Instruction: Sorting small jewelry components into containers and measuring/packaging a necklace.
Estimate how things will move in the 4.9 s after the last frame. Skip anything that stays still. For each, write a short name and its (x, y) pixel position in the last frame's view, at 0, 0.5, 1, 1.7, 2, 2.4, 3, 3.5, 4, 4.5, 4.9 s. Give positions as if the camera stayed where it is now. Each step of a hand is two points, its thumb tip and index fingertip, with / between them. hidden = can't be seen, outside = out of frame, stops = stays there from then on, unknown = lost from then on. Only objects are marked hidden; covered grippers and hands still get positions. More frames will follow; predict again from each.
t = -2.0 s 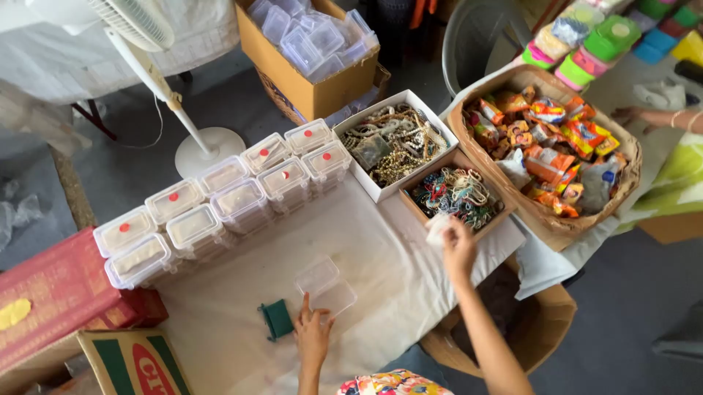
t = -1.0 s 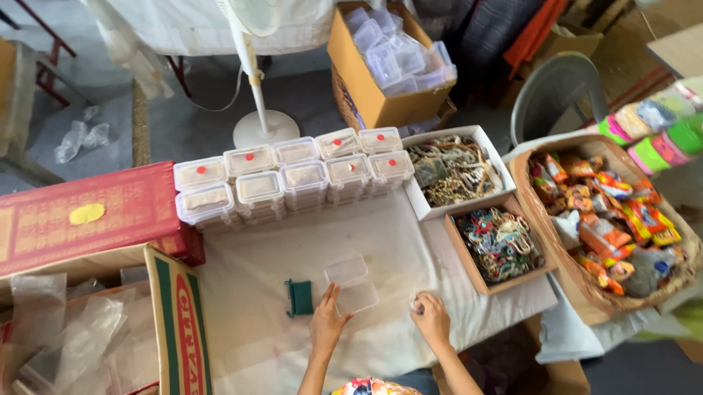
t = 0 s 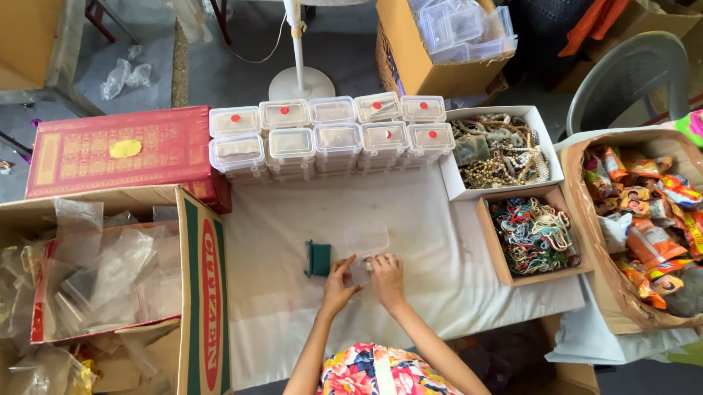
right hand: (374, 271)/(368, 259) (382, 272)/(377, 275) (374, 273)/(371, 265) (378, 275)/(373, 274) (370, 276)/(364, 267) (375, 269)/(377, 262) (378, 266)/(375, 263) (376, 268)/(374, 263) (359, 269)/(355, 264) (366, 273)/(361, 275) (374, 266)/(369, 260)

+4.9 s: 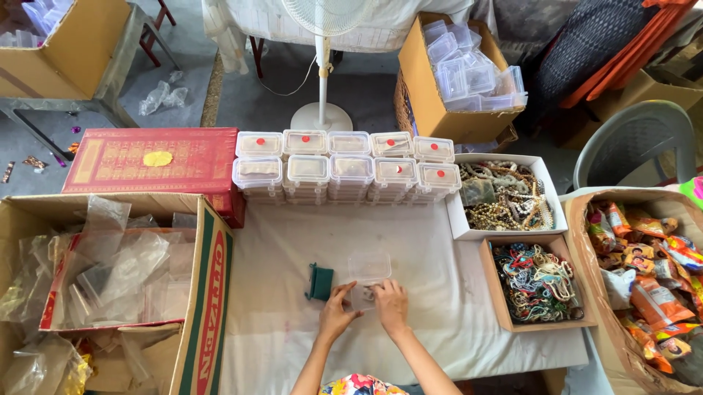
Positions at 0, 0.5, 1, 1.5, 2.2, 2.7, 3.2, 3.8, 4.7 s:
small white wiping cloth: (371, 292) (355, 292) (364, 295) (377, 290) (363, 295) (360, 292) (366, 290) (378, 290) (362, 294)
right hand: (374, 294)/(370, 288) (358, 297)/(356, 293) (369, 301)/(364, 299) (375, 292)/(375, 287) (371, 303)/(364, 303) (364, 299)/(359, 299) (367, 298)/(367, 291) (377, 292)/(377, 287) (362, 299)/(360, 293)

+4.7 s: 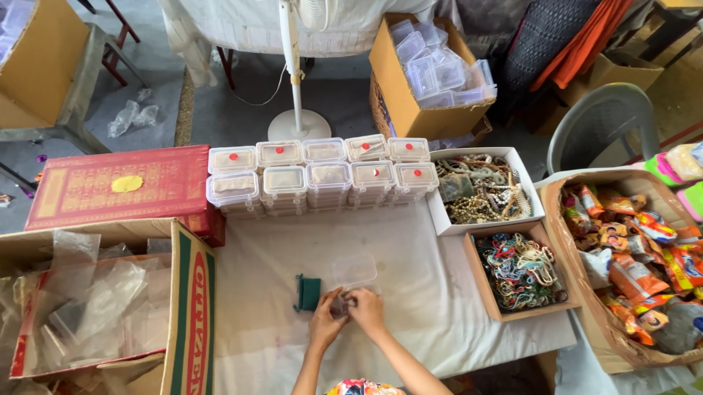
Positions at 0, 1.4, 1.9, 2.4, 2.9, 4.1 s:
small white wiping cloth: (348, 301) (347, 300) (348, 299) (361, 294) (354, 300) (348, 303)
right hand: (349, 306)/(346, 300) (352, 309)/(342, 301) (354, 307)/(349, 309) (362, 298)/(363, 293) (359, 304)/(353, 304) (348, 313)/(345, 303)

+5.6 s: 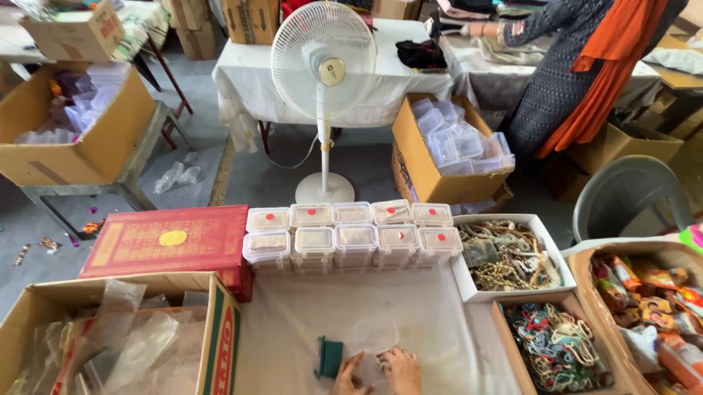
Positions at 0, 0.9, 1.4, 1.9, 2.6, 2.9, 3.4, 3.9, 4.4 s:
clear plastic container with hinged lid: (373, 358) (377, 344) (375, 354) (376, 353) (379, 351) (379, 351) (381, 356) (386, 358) (391, 360)
small white wiping cloth: (383, 361) (369, 360) (383, 357) (382, 358) (390, 352) (384, 357) (385, 346) (463, 303) (463, 303)
left hand: (374, 388)/(364, 351) (378, 386)/(365, 349) (376, 386)/(363, 347) (377, 383)/(364, 348) (379, 384)/(365, 349) (379, 385)/(366, 349) (379, 384)/(365, 350) (380, 385)/(366, 350) (385, 376)/(367, 349)
right hand: (385, 367)/(381, 359) (376, 367)/(370, 359) (383, 362)/(381, 351) (379, 373)/(376, 367) (392, 359)/(394, 354) (384, 363)/(389, 354) (391, 343)/(392, 341) (410, 353)/(410, 347) (413, 360)/(411, 353)

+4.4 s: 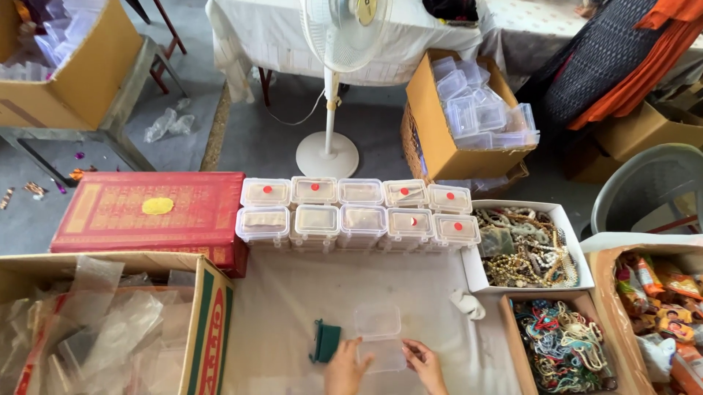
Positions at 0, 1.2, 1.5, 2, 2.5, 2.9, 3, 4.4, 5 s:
small dark green pouch: (325, 342) (314, 338) (366, 348) (381, 357) (380, 356) (381, 351) (380, 348) (376, 355) (379, 353)
left hand: (374, 365)/(358, 336) (320, 345)/(297, 341) (363, 352)/(351, 335) (377, 362)/(372, 348) (390, 373)/(383, 355) (362, 351)/(360, 338) (353, 347)/(349, 327) (357, 347)/(353, 336) (361, 347)/(357, 334)
right hand: (404, 349)/(402, 341) (402, 347)/(399, 340) (399, 346)/(396, 339) (399, 343)/(396, 337) (399, 341)/(395, 335) (401, 338)/(397, 331) (400, 334)/(397, 325) (401, 340)/(394, 336) (394, 344)/(394, 333)

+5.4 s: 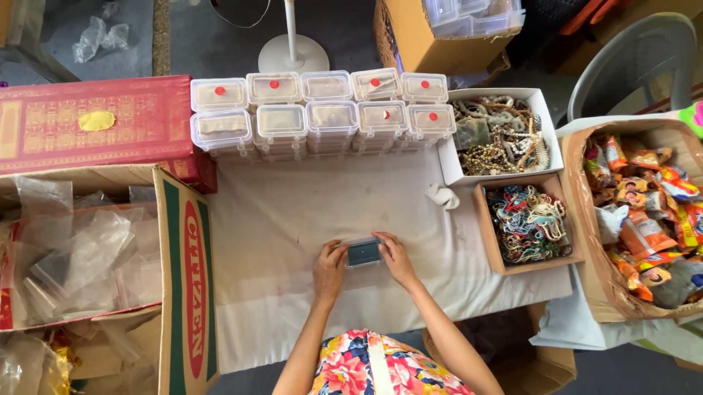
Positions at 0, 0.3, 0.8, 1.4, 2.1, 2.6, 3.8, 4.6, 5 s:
small white wiping cloth: (443, 196) (443, 196) (443, 196) (443, 196) (460, 207) (458, 210) (412, 237) (350, 246) (373, 239)
left hand: (346, 253)/(347, 243) (357, 272)/(349, 243) (357, 277)/(349, 248) (358, 277)/(350, 249) (356, 266)/(342, 231) (354, 274)/(338, 238) (352, 263)/(337, 230) (348, 262)/(341, 232) (353, 264)/(340, 229)
right hand: (380, 245)/(374, 232) (381, 245)/(375, 233) (381, 250)/(375, 238) (425, 219)/(428, 207) (438, 216)/(445, 208) (446, 214)/(455, 202) (418, 238)/(417, 228) (352, 253)/(344, 239) (378, 243)/(373, 233)

